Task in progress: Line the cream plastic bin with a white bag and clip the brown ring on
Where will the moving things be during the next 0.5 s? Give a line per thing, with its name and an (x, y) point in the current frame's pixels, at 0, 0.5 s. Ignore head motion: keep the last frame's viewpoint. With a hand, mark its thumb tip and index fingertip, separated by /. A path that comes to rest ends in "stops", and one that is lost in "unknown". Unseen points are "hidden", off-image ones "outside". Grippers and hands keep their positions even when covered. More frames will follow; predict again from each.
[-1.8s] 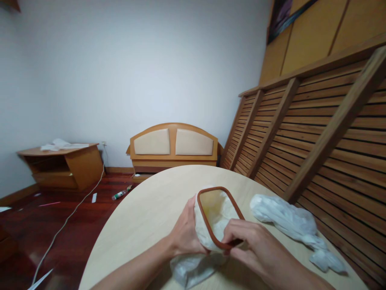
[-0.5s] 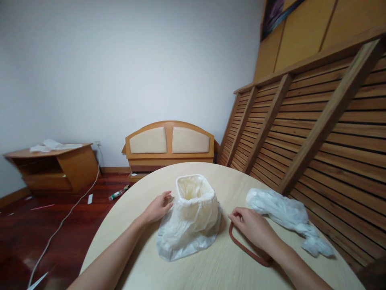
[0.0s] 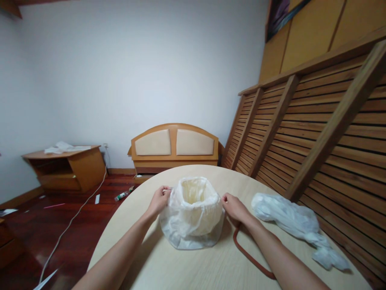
translucent white plastic bag: (194, 215) (197, 195)
right hand: (223, 199)/(222, 203) (241, 163)/(233, 158)

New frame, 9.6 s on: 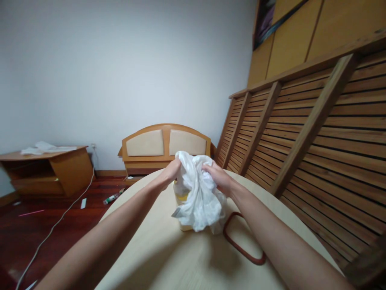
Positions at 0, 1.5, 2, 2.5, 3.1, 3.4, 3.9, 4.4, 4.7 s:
white plastic bag: (198, 193) (179, 183) (188, 202) (199, 182) (205, 202) (200, 209) (200, 196) (193, 191) (192, 193)
right hand: (199, 165)/(198, 160) (192, 200)/(192, 195) (186, 183)/(185, 184) unknown

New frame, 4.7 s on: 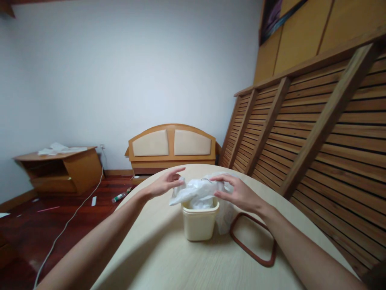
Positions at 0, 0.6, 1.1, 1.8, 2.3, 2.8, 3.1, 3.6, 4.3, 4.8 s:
brown plastic ring: (253, 239) (253, 239) (253, 239) (253, 239) (253, 239) (253, 239) (253, 239) (254, 239) (248, 208) (196, 211)
cream plastic bin: (200, 215) (200, 215) (200, 215) (200, 215) (191, 233) (195, 230) (195, 232) stops
white plastic bag: (197, 193) (198, 226) (198, 225) (190, 234) (192, 244) (195, 240) (193, 245) (195, 248) (192, 251) (192, 251)
left hand: (183, 181)/(186, 169) (164, 239)/(165, 241) (185, 190)/(188, 186) (170, 202)/(170, 201) (169, 231)/(172, 182) (188, 268)/(169, 201) (177, 258)/(162, 191) (187, 263)/(166, 202) (176, 182)/(178, 181) (181, 189)/(178, 194)
right hand: (214, 191)/(210, 183) (228, 272)/(233, 279) (216, 196)/(209, 186) (199, 187)/(197, 190) (209, 217)/(207, 219) (203, 265)/(198, 224) (207, 265)/(212, 199) (226, 247)/(219, 224) (246, 185)/(240, 184) (189, 185)/(186, 186)

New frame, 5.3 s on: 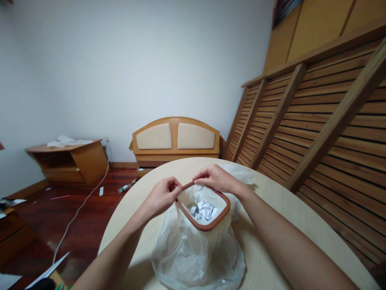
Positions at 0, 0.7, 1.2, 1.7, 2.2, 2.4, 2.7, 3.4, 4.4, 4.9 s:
brown plastic ring: (203, 205) (205, 205) (204, 205) (200, 207) (204, 214) (199, 206) (182, 180) (179, 161) stops
cream plastic bin: (203, 222) (203, 222) (203, 222) (203, 222) (203, 222) (203, 228) (185, 199) (180, 173) stops
translucent white plastic bag: (238, 177) (238, 177) (238, 177) (238, 177) (238, 177) (238, 177) (229, 189) (239, 234) (192, 219) (150, 202)
white plastic bag: (199, 238) (199, 238) (199, 238) (199, 238) (199, 238) (202, 244) (182, 211) (181, 178) stops
left hand: (186, 186)/(182, 192) (188, 186)/(183, 194) (187, 185)/(184, 193) (193, 192)/(193, 175) (201, 222)/(208, 197) (196, 235)/(204, 223) (176, 197)/(183, 191) (226, 235)/(218, 195) unknown
right hand: (194, 183)/(192, 183) (198, 182)/(196, 183) (200, 183)/(197, 185) (195, 212)/(194, 179) (199, 235)/(199, 181) (220, 200)/(214, 180) (222, 210)/(220, 198) (249, 225)/(235, 197) (206, 230)/(205, 198) (202, 205)/(204, 187)

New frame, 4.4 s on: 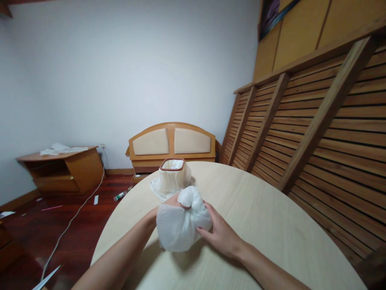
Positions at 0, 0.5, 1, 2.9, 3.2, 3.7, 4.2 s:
brown plastic ring: (173, 165) (173, 165) (167, 163) (163, 163) stops
cream plastic bin: (173, 176) (173, 176) (168, 174) (164, 174) stops
translucent white plastic bag: (183, 219) (144, 206) (140, 204) (140, 210) stops
right hand: (198, 231)/(197, 200) (195, 207)/(197, 190) (173, 188)/(177, 176) (215, 195)/(213, 191) (212, 203)/(214, 193) (213, 207)/(215, 195) (214, 208)/(215, 196)

